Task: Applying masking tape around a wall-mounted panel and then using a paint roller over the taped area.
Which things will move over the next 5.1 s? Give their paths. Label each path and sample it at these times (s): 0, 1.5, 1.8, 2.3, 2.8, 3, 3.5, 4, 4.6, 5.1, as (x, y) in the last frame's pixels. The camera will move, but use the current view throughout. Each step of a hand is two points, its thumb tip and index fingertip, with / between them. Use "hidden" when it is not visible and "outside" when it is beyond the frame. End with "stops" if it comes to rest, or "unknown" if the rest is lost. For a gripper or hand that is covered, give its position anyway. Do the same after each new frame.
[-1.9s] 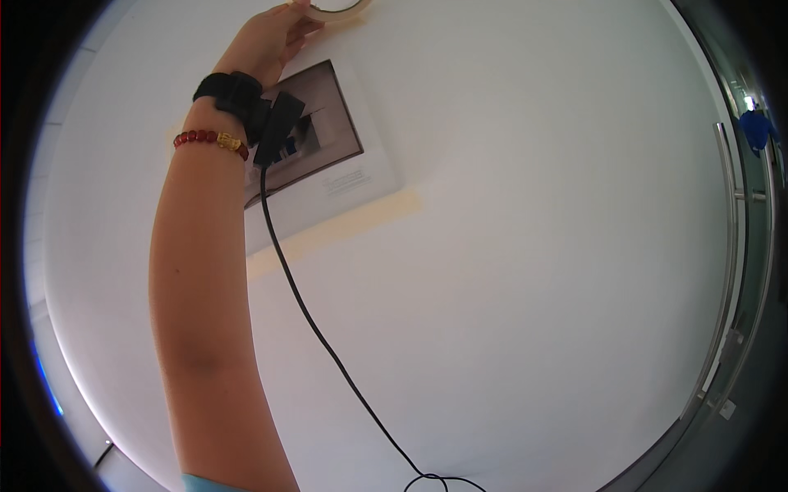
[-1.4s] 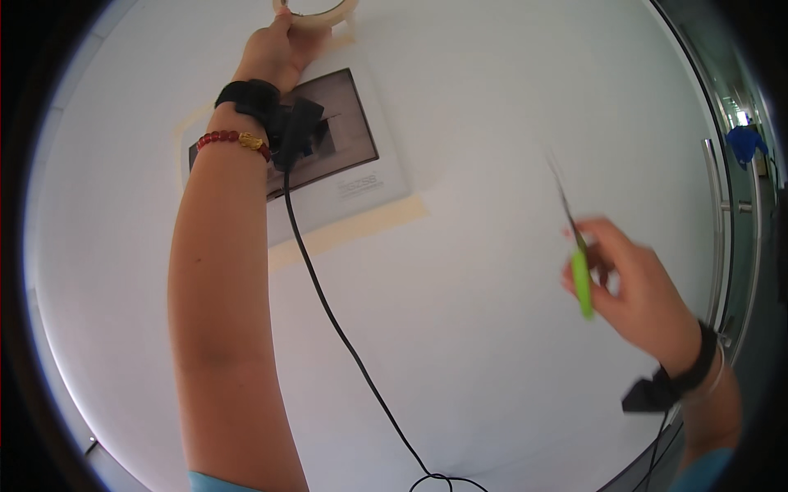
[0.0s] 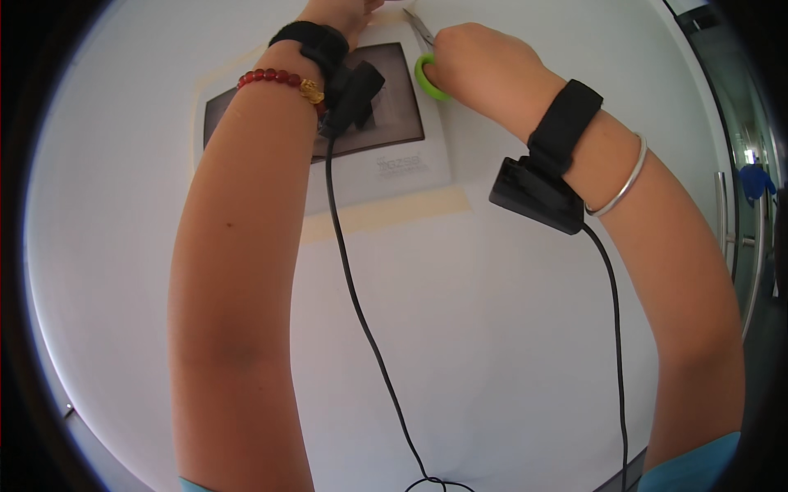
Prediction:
beige masking tape roll: hidden (294, 345) (362, 442) outside outside outside outside outside outside outside
green-handled scissors: (430, 52) (463, 89) (516, 206) hidden hidden hidden outside outside hidden hidden
left hand: outside (247, 379)/(288, 357) (330, 465)/(354, 448) outside outside outside outside outside outside outside
right hand: (438, 67)/(463, 71) (490, 108)/(490, 109) (528, 236)/(540, 215) outside unknown

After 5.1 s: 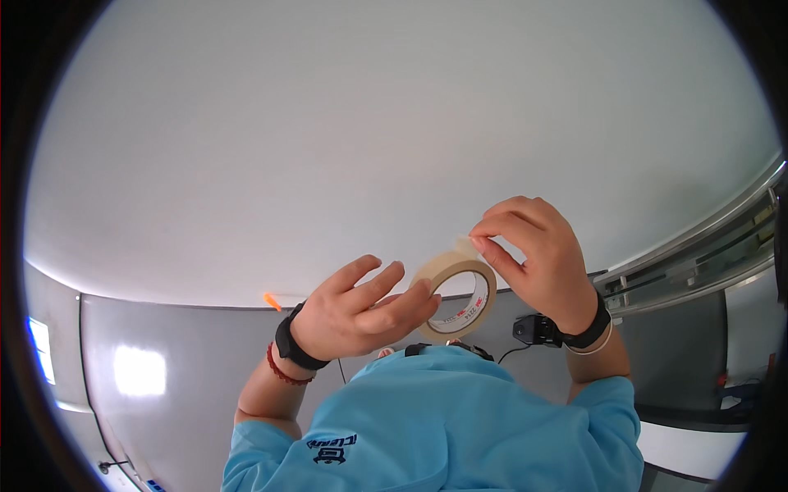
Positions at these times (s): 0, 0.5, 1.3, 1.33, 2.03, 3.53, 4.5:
beige masking tape roll: (453, 295) (465, 223) hidden hidden hidden hidden hidden
left hand: (416, 295)/(431, 300) (434, 275)/(426, 218) unknown
right hand: (479, 241)/(486, 238) (476, 144)/(489, 141) unknown

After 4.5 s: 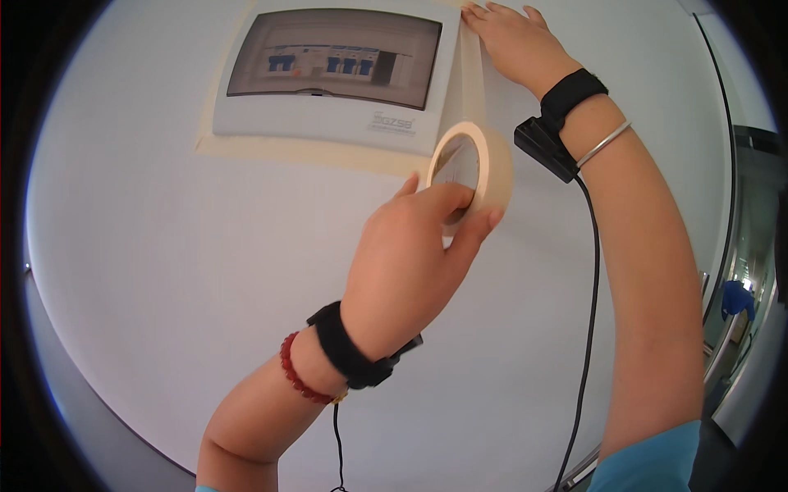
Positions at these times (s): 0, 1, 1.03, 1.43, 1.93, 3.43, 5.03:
beige masking tape roll: (469, 178) (455, 203) (455, 204) (441, 224) (440, 226) (433, 261) (343, 211)
left hand: (493, 209)/(463, 213) (480, 220)/(454, 235) (478, 225)/(453, 236) (459, 235)/(427, 250) (465, 223)/(434, 250) (440, 221)/(430, 236) (327, 141)/(359, 170)
right hand: (487, 33)/(470, 13) (492, 94)/(463, 59) (491, 97)/(463, 60) (482, 114)/(463, 71) (472, 158)/(459, 105) (480, 212)/(443, 183) outside

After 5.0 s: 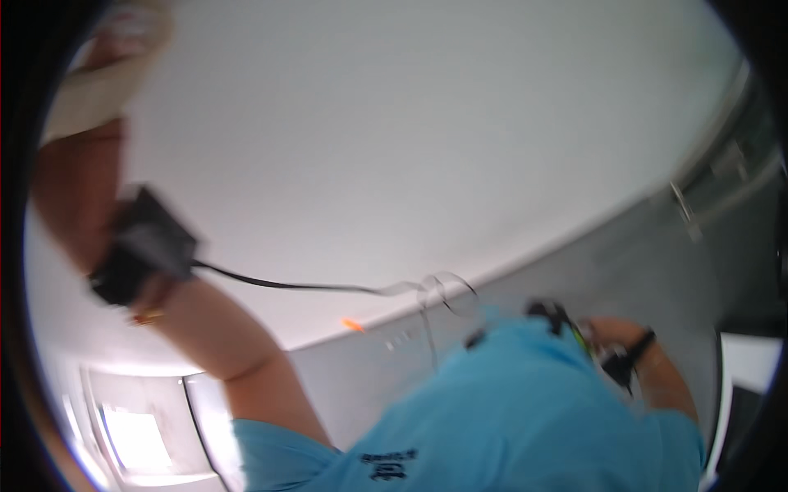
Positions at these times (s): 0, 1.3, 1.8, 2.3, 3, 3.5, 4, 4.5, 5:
beige masking tape roll: (108, 80) (100, 114) (82, 114) (85, 124) (72, 145) (69, 168) (161, 163) (186, 183) (222, 140)
green-handled scissors: (579, 335) outside hidden hidden hidden hidden hidden outside (645, 320)
right hand: (577, 341)/(577, 332) outside unknown

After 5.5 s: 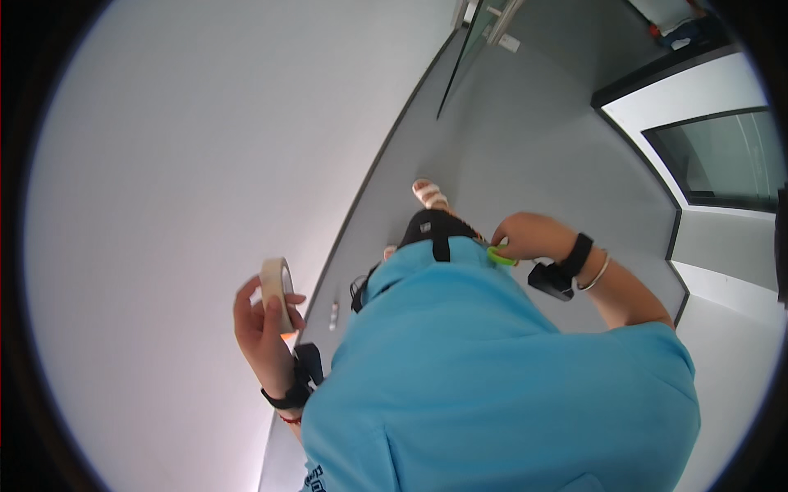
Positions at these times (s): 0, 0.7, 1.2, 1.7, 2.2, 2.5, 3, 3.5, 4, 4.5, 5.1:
beige masking tape roll: (278, 295) (390, 209) outside hidden hidden hidden hidden hidden hidden hidden hidden
green-handled scissors: (499, 255) hidden hidden hidden hidden hidden hidden hidden hidden (371, 245) (371, 245)
paint roller with orange handle: (313, 322) (313, 322) (313, 322) (313, 322) (313, 322) (313, 322) (313, 322) (313, 322) (313, 322) (295, 386) (303, 357)
left hand: (273, 295)/(266, 275) (384, 217)/(389, 184) (402, 23)/outside unknown
right hand: (495, 254)/(500, 253) (395, 222)/(381, 192) (472, 65)/(458, 37) (521, 101)/(511, 81) (517, 85)/(505, 76) (495, 77)/(483, 73) (402, 87)/(395, 94) (326, 299)/(322, 308) (323, 362)/(318, 363) (296, 350)/(297, 345) (298, 329)/(295, 324)

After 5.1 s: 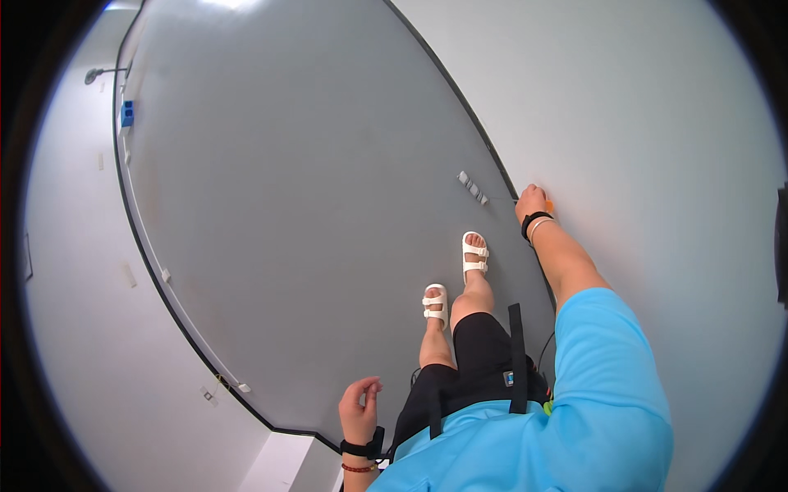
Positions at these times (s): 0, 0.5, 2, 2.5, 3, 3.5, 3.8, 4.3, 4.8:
paint roller with orange handle: (502, 200) (470, 231) outside (618, 449) (605, 410) outside hidden hidden hidden
left hand: (372, 385)/(374, 380) (333, 352)/(336, 348) (428, 418)/(434, 412) (424, 368)/(431, 360) (421, 320)/(426, 311) (409, 304)/(417, 296) (432, 331)/(442, 320) (424, 340)/(431, 328) (411, 309)/(418, 298)
right hand: (528, 208)/(532, 204) (500, 280)/(507, 277) outside (482, 454)/(482, 444) (481, 417)/(474, 410) (488, 457)/(495, 449) outside unknown

